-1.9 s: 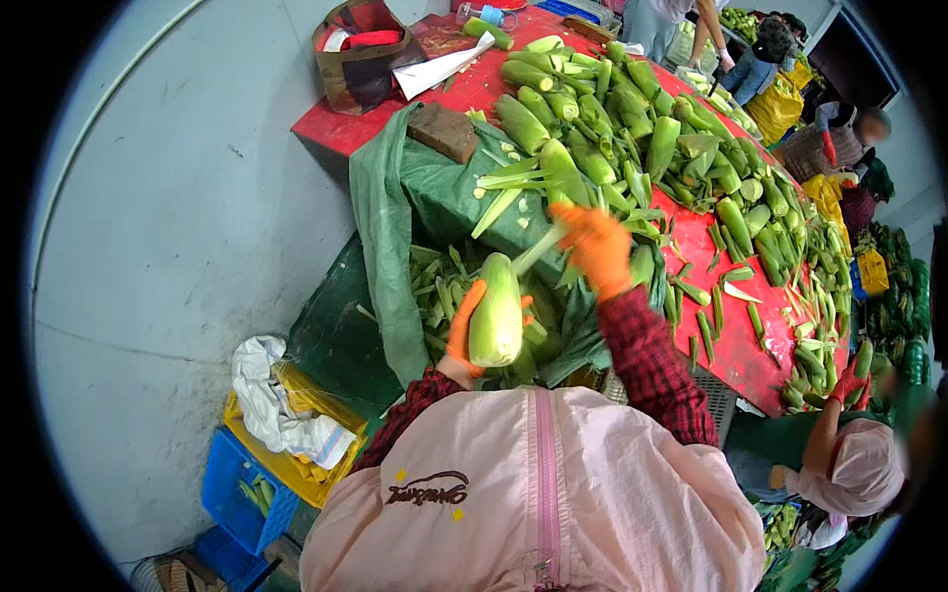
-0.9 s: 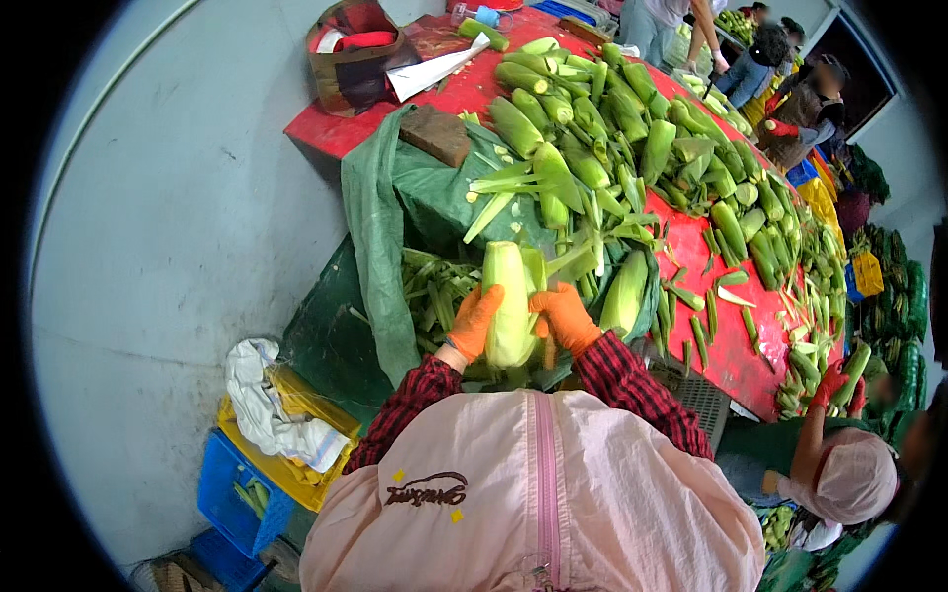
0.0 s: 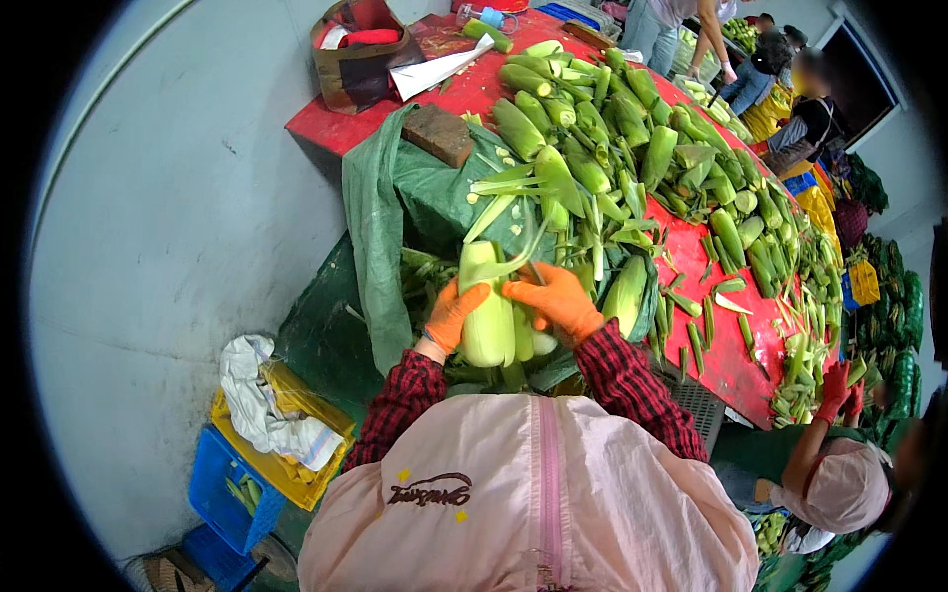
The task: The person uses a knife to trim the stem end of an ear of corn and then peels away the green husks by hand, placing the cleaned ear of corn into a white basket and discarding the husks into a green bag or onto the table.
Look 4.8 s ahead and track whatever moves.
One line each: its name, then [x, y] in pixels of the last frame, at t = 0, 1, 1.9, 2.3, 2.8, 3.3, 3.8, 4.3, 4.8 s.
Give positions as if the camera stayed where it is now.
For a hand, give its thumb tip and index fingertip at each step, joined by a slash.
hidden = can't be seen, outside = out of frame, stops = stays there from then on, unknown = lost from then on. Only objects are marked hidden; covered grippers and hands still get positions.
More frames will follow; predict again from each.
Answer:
knife with wooden handle: [536, 278] [565, 273] [546, 299] [546, 283] [629, 303] [531, 279] [559, 296] [587, 313] [601, 274]
ear of corn: [484, 305] [477, 304] [494, 292] [499, 284] [450, 280] [504, 307] [530, 277] [486, 290] [565, 276]
left hand: [481, 288]/[488, 273] [501, 322]/[474, 267] [508, 302]/[475, 256] [525, 298]/[493, 259] [397, 258]/[437, 247] [497, 268]/[500, 250] [521, 285]/[516, 236] [463, 270]/[466, 250] [587, 276]/[572, 232]
right hand: [514, 287]/[518, 283] [547, 274]/[555, 266] [520, 282]/[519, 303] [526, 274]/[520, 293] [629, 277]/[608, 296] [500, 293]/[506, 279] [521, 297]/[538, 264] [573, 286]/[573, 255] [575, 252]/[576, 242]

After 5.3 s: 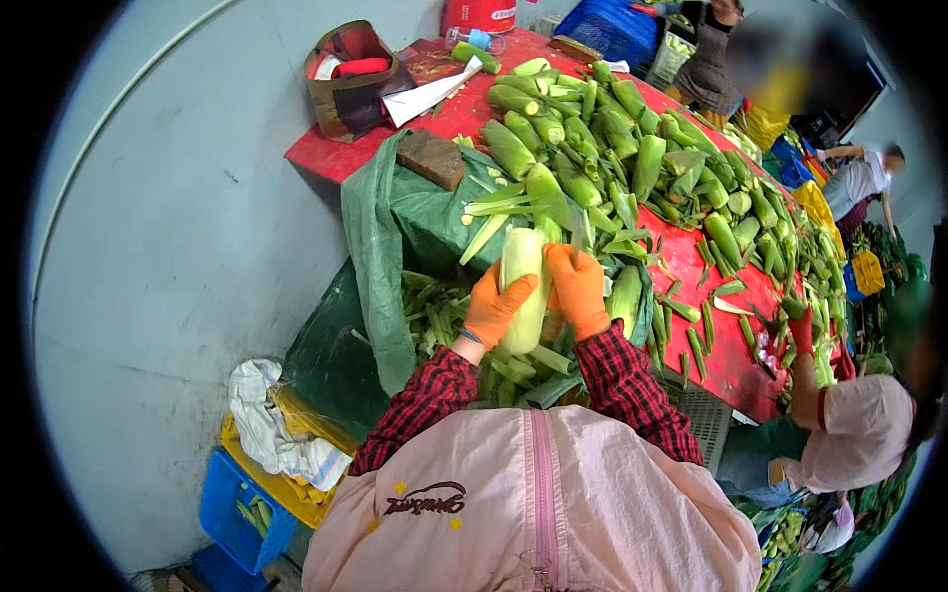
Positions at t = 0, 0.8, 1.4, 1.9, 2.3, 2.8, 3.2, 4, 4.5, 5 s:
knife with wooden handle: [578, 255] [564, 294] [665, 447] [716, 302] [692, 277] [651, 239] [535, 342] [514, 328] [517, 316] [520, 306]
ear of corn: [520, 290] [442, 266] [666, 421] hidden hidden hidden hidden hidden hidden hidden
ear of corn: hidden [686, 175] [686, 175] [686, 175] [689, 174] [638, 238] [492, 313] [473, 329] [458, 352] [488, 334]
left hand: [530, 278]/[522, 254] [408, 241]/[438, 237] [602, 324]/[608, 303] [536, 292]/[539, 286] [506, 327]/[503, 327] [599, 272]/[633, 214] [470, 277]/[495, 283] [446, 299]/[479, 297] [429, 320]/[478, 314] [489, 303]/[488, 296]
right hand: [553, 248]/[542, 255] [536, 278]/[536, 263] [676, 406]/[688, 402] [699, 291]/[683, 293] [664, 186]/[682, 202] [649, 240]/[635, 273] [542, 333]/[532, 283] [498, 345]/[488, 292] [562, 220]/[555, 236] [499, 328]/[505, 329]

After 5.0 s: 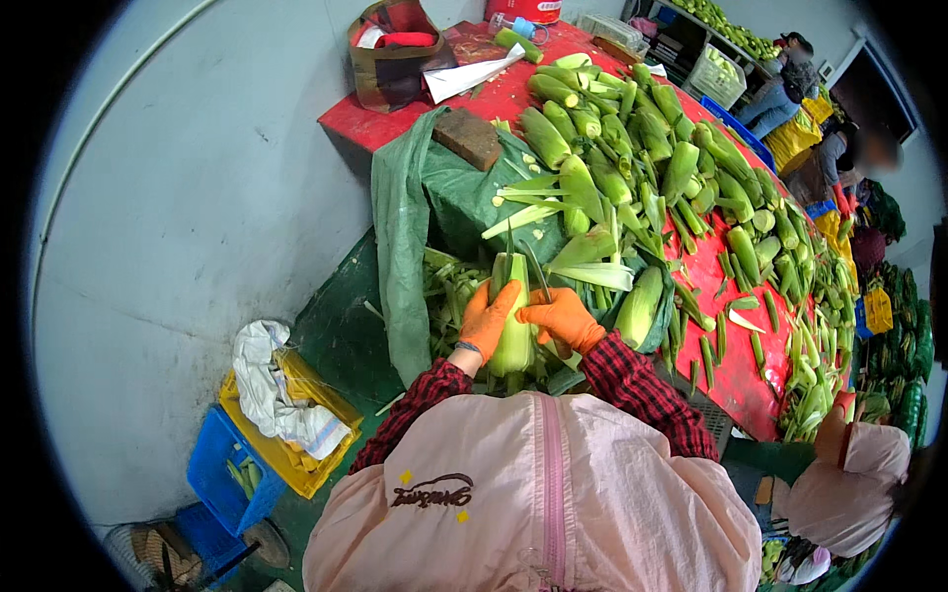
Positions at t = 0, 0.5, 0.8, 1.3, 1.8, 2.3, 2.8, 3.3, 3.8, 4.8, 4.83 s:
knife with wooden handle: [544, 290] [566, 296] [550, 295] [586, 310] [622, 326] [627, 340] [570, 336] [619, 393] [653, 435] [664, 268] [655, 278]
ear of corn: [510, 314] [521, 306] [509, 304] [478, 309] [591, 276] [586, 304] [563, 326] [601, 322] [663, 418] hidden hidden
ear of corn: [680, 172] [680, 172] [680, 172] [680, 172] [680, 172] [680, 172] [680, 172] [680, 172] [680, 172] [636, 235] [627, 254]
left hand: [514, 284]/[511, 278] [514, 282]/[513, 274] [517, 284]/[515, 277] [464, 282]/[496, 274] [568, 239]/[592, 242] [586, 339]/[591, 261] [568, 358]/[563, 312] [614, 299]/[617, 290] [606, 300]/[604, 310] [595, 272]/[613, 206] [597, 276]/[623, 211]
right hand: [520, 310]/[525, 312] [546, 306]/[542, 308] [534, 310]/[529, 312] [563, 269]/[576, 265] [613, 307]/[590, 315] [624, 323]/[588, 335] [580, 334]/[575, 281] [584, 358]/[578, 341] [694, 404]/[664, 396] [661, 228]/[631, 250] [652, 237]/[620, 262]

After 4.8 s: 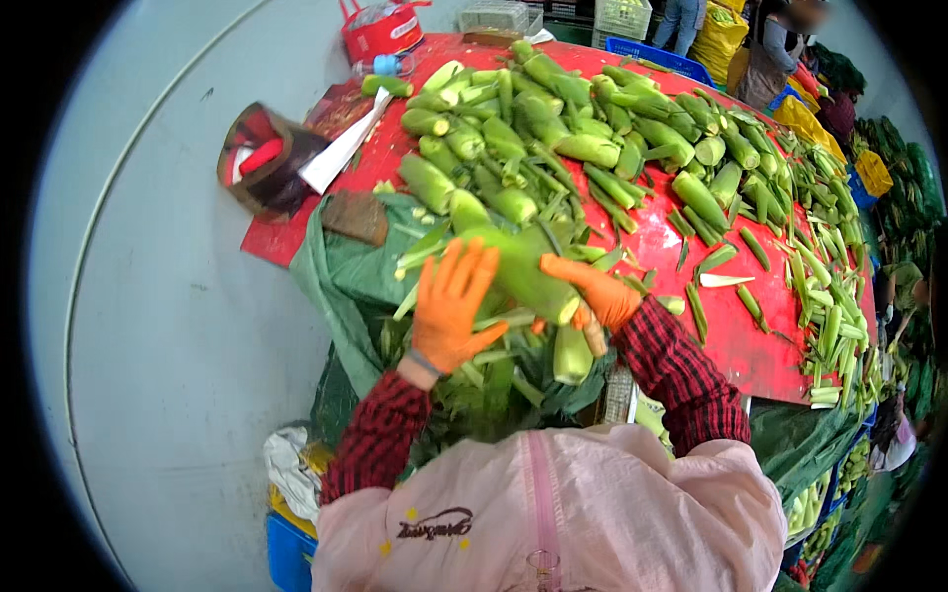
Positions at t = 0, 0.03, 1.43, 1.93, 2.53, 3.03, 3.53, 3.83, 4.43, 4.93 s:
knife with wooden handle: [575, 293] [564, 312] [449, 406] [459, 388] [471, 368] [501, 361] [492, 367] [548, 359] [471, 385] [502, 393]
ear of corn: [521, 275] [515, 304] [441, 384] [416, 424] [444, 390] [465, 376] [443, 375] [400, 374] [422, 364] [444, 372]
left hand: [499, 327]/[483, 254] [500, 333]/[493, 258] [410, 364]/[433, 353] [385, 407]/[423, 393] [424, 372]/[439, 359] [450, 366]/[451, 348] [430, 368]/[443, 345] [363, 374]/[385, 343] [387, 359]/[415, 337] [468, 394]/[440, 350]
right hand: [551, 251]/[531, 286] [541, 270]/[520, 308] [443, 413]/[423, 369] [488, 266]/[492, 276] [453, 389]/[460, 386] [482, 375]/[481, 372] [477, 381]/[469, 380] [532, 333]/[528, 335] [432, 389]/[447, 374] [477, 401]/[472, 396]

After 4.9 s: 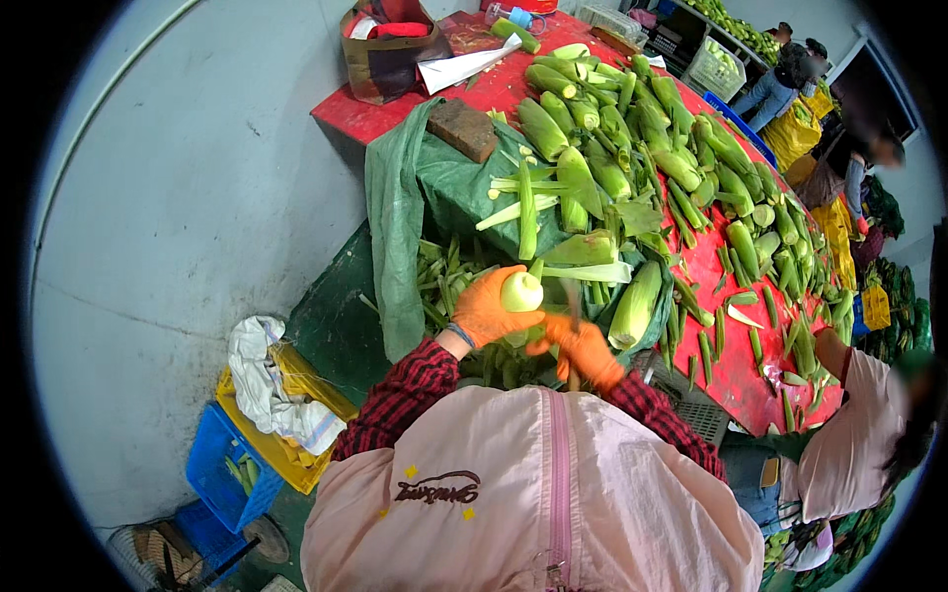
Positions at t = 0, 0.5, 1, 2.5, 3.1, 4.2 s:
knife with wooden handle: [573, 329] [555, 319] hidden [659, 180] [618, 313] [516, 318]
ear of corn: [520, 293] [536, 317] [543, 320] hidden hidden hidden
ear of corn: [653, 126] [653, 126] hidden [688, 123] [549, 258] [483, 329]
left hand: [542, 319]/[524, 271] [551, 345]/[540, 306] [565, 300]/[572, 276] [510, 292]/[507, 291] [498, 230]/[543, 234] [464, 284]/[501, 286]
right hand: [551, 327]/[537, 324] [558, 314]/[548, 272] [553, 341]/[552, 319] [661, 130]/[641, 145] [600, 323]/[585, 294] [506, 312]/[494, 307]

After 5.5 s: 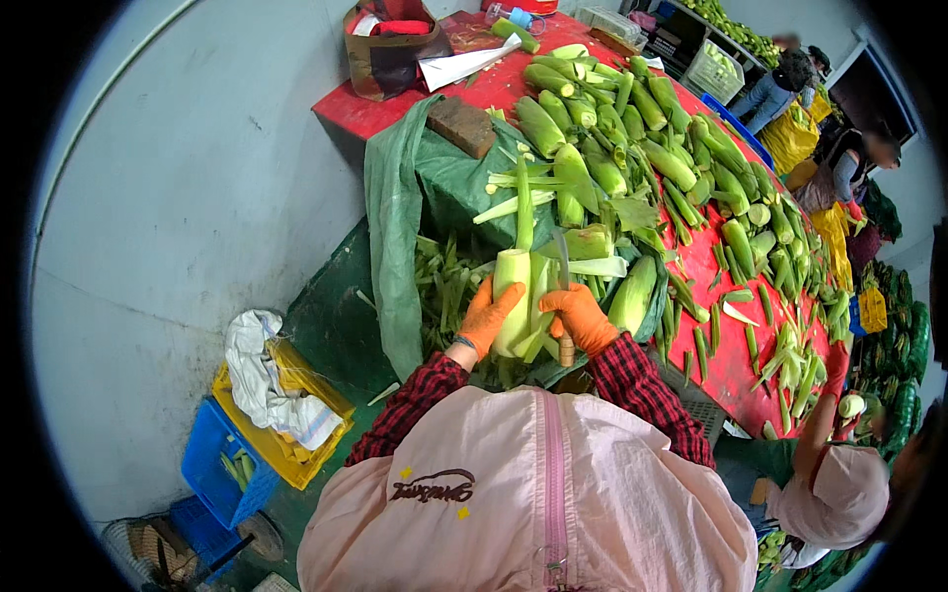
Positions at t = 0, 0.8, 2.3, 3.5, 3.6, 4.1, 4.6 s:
knife with wooden handle: [564, 293] hidden [705, 284] [517, 283] [521, 278] [533, 276] [544, 275]
ear of corn: hidden hidden [665, 221] [482, 276] [480, 276] [494, 299] [503, 289]
left hand: [517, 288]/[511, 273] [526, 301]/[524, 271] [603, 257]/[616, 201] [451, 246]/[484, 246] [455, 247]/[489, 248] [470, 269]/[514, 273] [500, 261]/[503, 261]
right hand: [541, 302]/[539, 304] [522, 273]/[529, 257] [692, 242]/[676, 271] [504, 295]/[503, 257] [504, 289]/[504, 242] [575, 212]/[564, 209] [515, 289]/[520, 292]

